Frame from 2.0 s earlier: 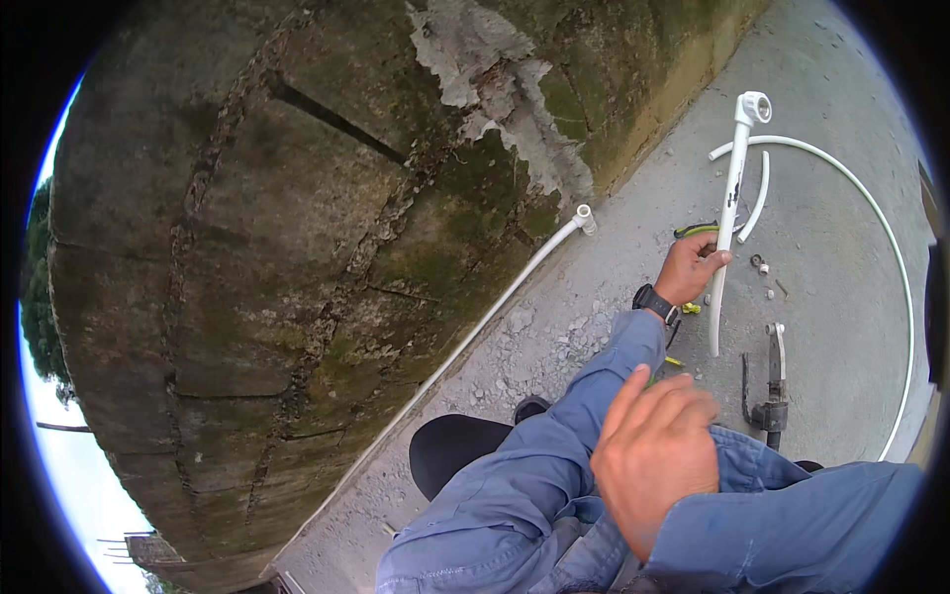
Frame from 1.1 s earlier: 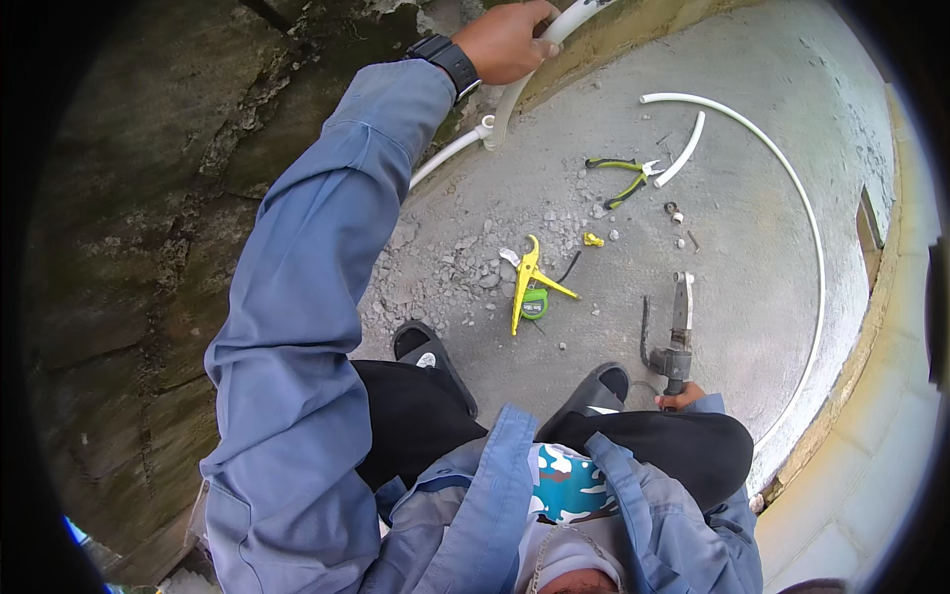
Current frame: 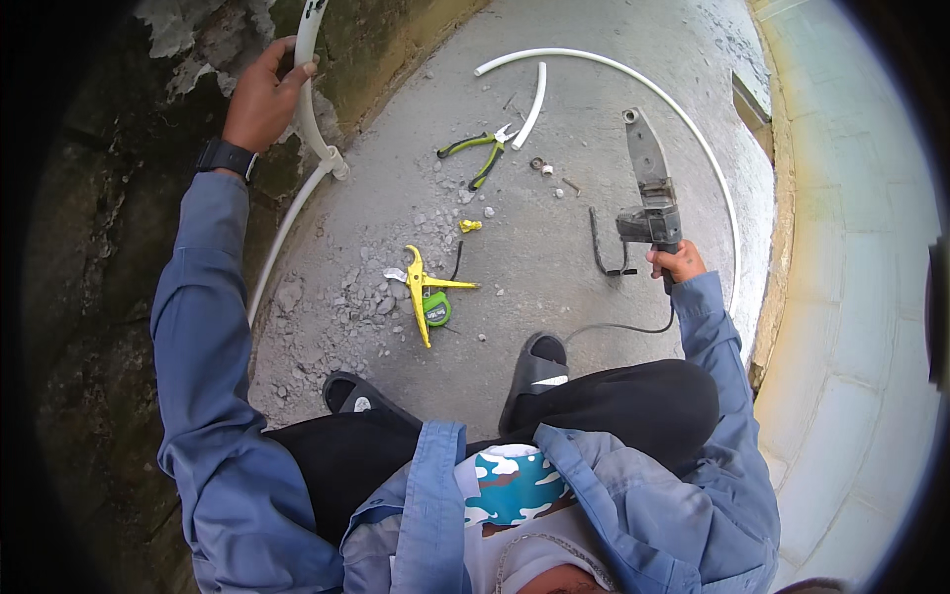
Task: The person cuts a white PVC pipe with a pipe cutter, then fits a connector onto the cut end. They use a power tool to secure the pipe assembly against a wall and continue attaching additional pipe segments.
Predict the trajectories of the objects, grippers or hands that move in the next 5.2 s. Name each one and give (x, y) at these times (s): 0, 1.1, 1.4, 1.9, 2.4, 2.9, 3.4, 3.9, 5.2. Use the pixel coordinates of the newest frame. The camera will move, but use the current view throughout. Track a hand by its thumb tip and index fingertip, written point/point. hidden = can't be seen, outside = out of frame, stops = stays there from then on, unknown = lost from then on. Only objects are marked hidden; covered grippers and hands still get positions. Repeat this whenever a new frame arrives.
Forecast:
white pipe with elbow fitting: (304, 53) (303, 107) (313, 91) (310, 101) (297, 127) (296, 125) (301, 120) stops
grey pipe welding tool: (656, 200) (523, 172) (593, 125) (483, 162) (415, 156) (414, 160) (409, 164) stops
left hand: (312, 59)/(312, 43) (311, 51)/(310, 36) (316, 38)/(318, 22) (314, 23)/(314, 11) outside (305, 10)/(303, 0) (316, 22)/(318, 9) (317, 27)/(319, 14) (315, 33)/(315, 15)
right hand: (652, 254)/(655, 258) (579, 200)/(580, 179) (639, 156)/(640, 138) (529, 182)/(531, 172) (457, 177)/(462, 166) (455, 184)/(461, 172) (451, 188)/(461, 180) stops

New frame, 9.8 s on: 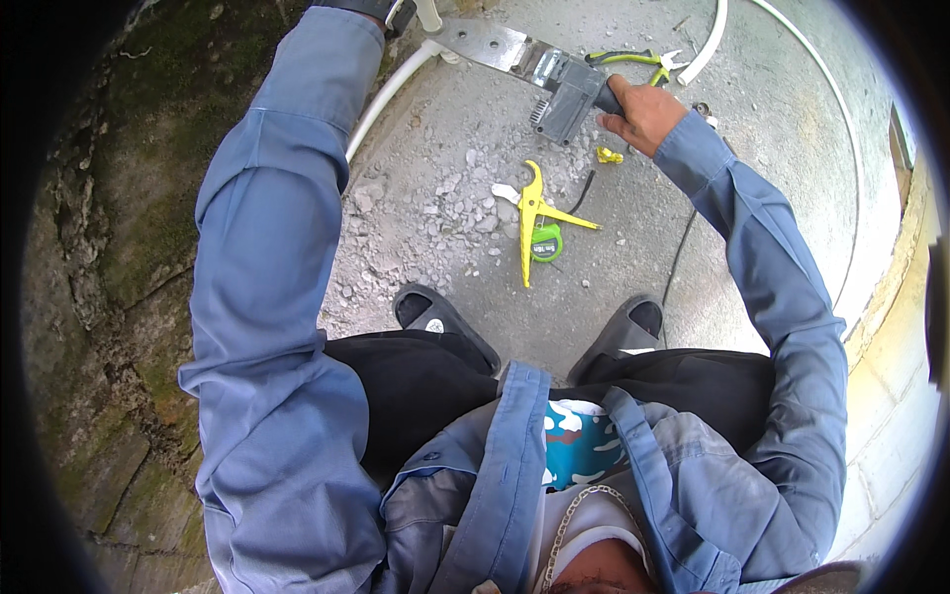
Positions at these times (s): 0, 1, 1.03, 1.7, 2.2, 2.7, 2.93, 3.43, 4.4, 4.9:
white pipe with elbow fitting: (426, 13) (426, 13) (428, 13) (427, 17) (428, 9) (431, 8) (442, 9) (434, 12) (419, 27) outside
grey pipe welding tool: (546, 71) (538, 85) (533, 87) (551, 57) (516, 104) (548, 65) (535, 86) (541, 80) (538, 76) (649, 105)
right hand: (603, 114)/(620, 96) (589, 139)/(606, 120) (585, 145)/(604, 127) (625, 110)/(635, 95) (575, 181)/(590, 157) (628, 116)/(623, 88) (610, 158)/(615, 130) (614, 141)/(616, 116) (584, 124)/(600, 113) (703, 169)/(714, 157)

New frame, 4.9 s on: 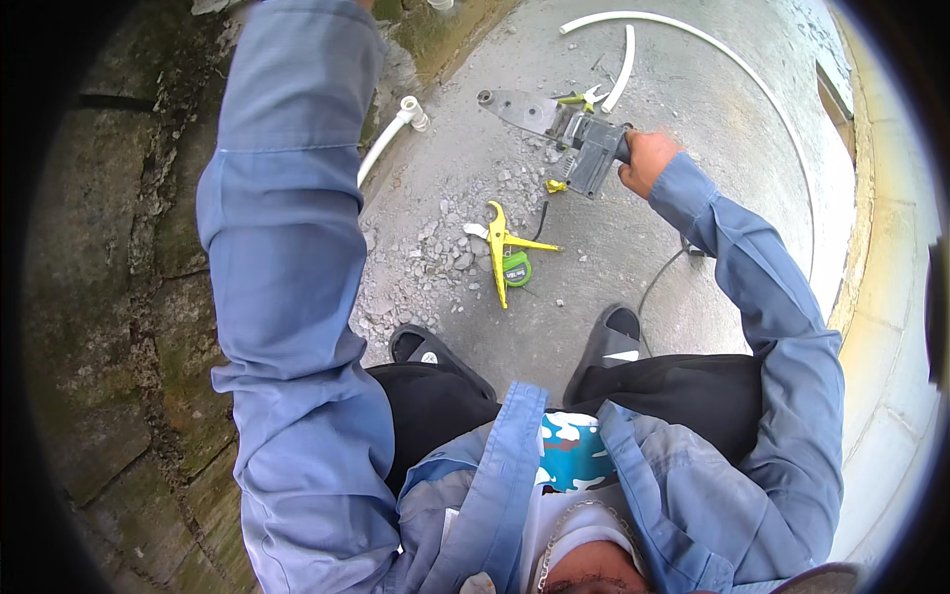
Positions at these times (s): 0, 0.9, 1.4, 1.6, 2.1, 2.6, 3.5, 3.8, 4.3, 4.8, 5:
white pipe with elbow fitting: (383, 57) outside outside outside outside outside hidden hidden hidden hidden hidden
grey pipe welding tool: (573, 131) (708, 218) (740, 228) (744, 226) (723, 227) (725, 215) hidden hidden hidden hidden hidden
right hand: (628, 169)/(636, 157) (735, 270)/(744, 270) (741, 272)/(754, 277) (738, 268)/(749, 275) (718, 258)/(730, 265) (708, 231)/(727, 228) (422, 18)/(391, 25) (425, 22)/(401, 27) (424, 23)/(400, 28) (419, 24)/(396, 28) (417, 21)/(391, 25)

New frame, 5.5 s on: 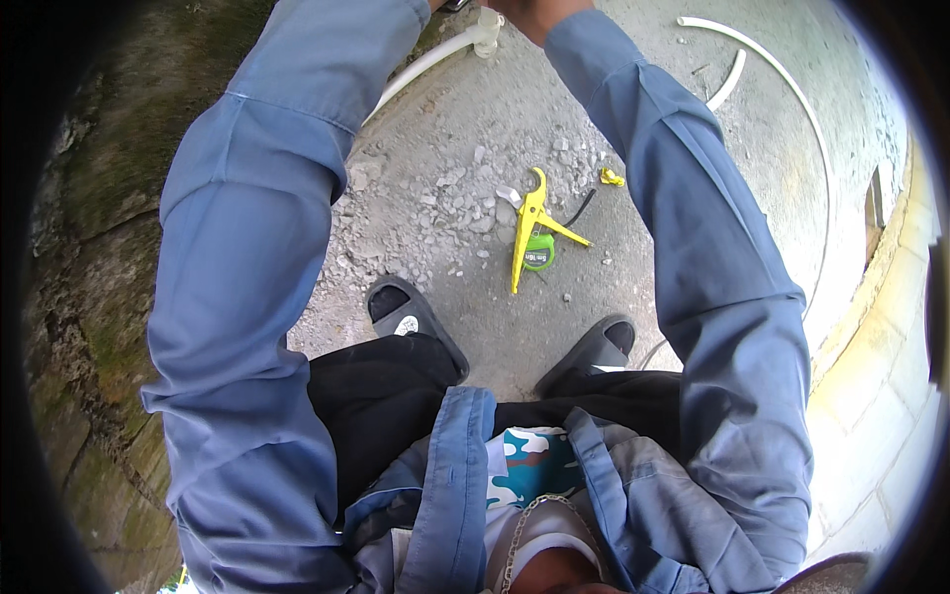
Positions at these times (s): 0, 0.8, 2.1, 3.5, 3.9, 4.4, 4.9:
white pipe with elbow fitting: (488, 16) outside outside outside outside outside outside
right hand: outside (479, 16)/(488, 3) (492, 16)/(504, 7) (495, 17)/(502, 7) (501, 18)/(511, 0) (701, 127)/(714, 122) (740, 145)/(751, 142)

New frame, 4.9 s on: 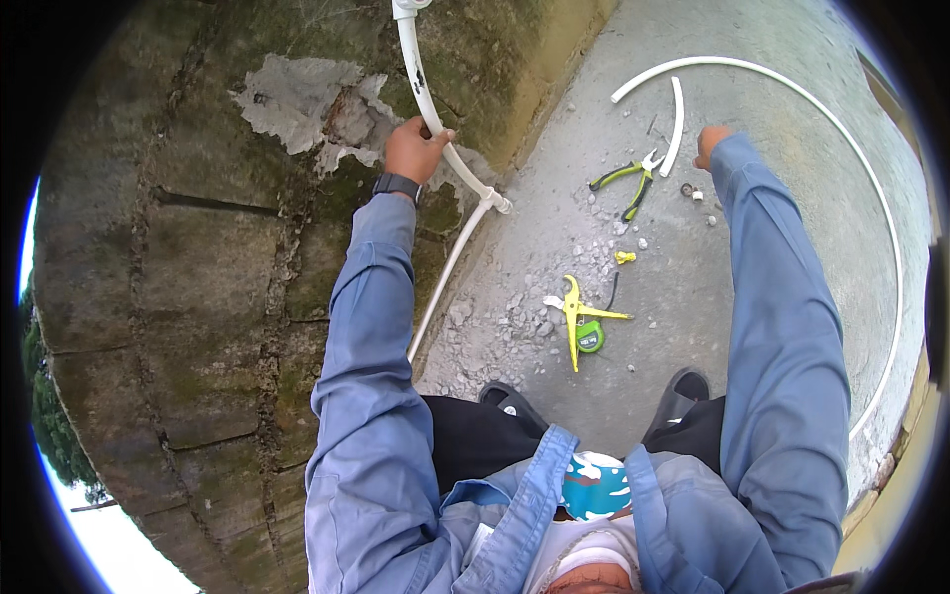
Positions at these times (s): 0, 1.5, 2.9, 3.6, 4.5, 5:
white pipe with elbow fitting: (435, 125) (439, 117) (468, 75) (465, 83) (440, 113) (436, 114)
left hand: (450, 132)/(436, 130) (459, 131)/(442, 126) (463, 113)/(476, 111) (468, 120)/(464, 118) (456, 131)/(441, 129) (459, 126)/(439, 129)
right hand: (701, 162)/(711, 151) (674, 152)/(685, 145) (671, 250)/(684, 241) (644, 251)/(657, 239) (659, 251)/(670, 237) (648, 248)/(658, 226)

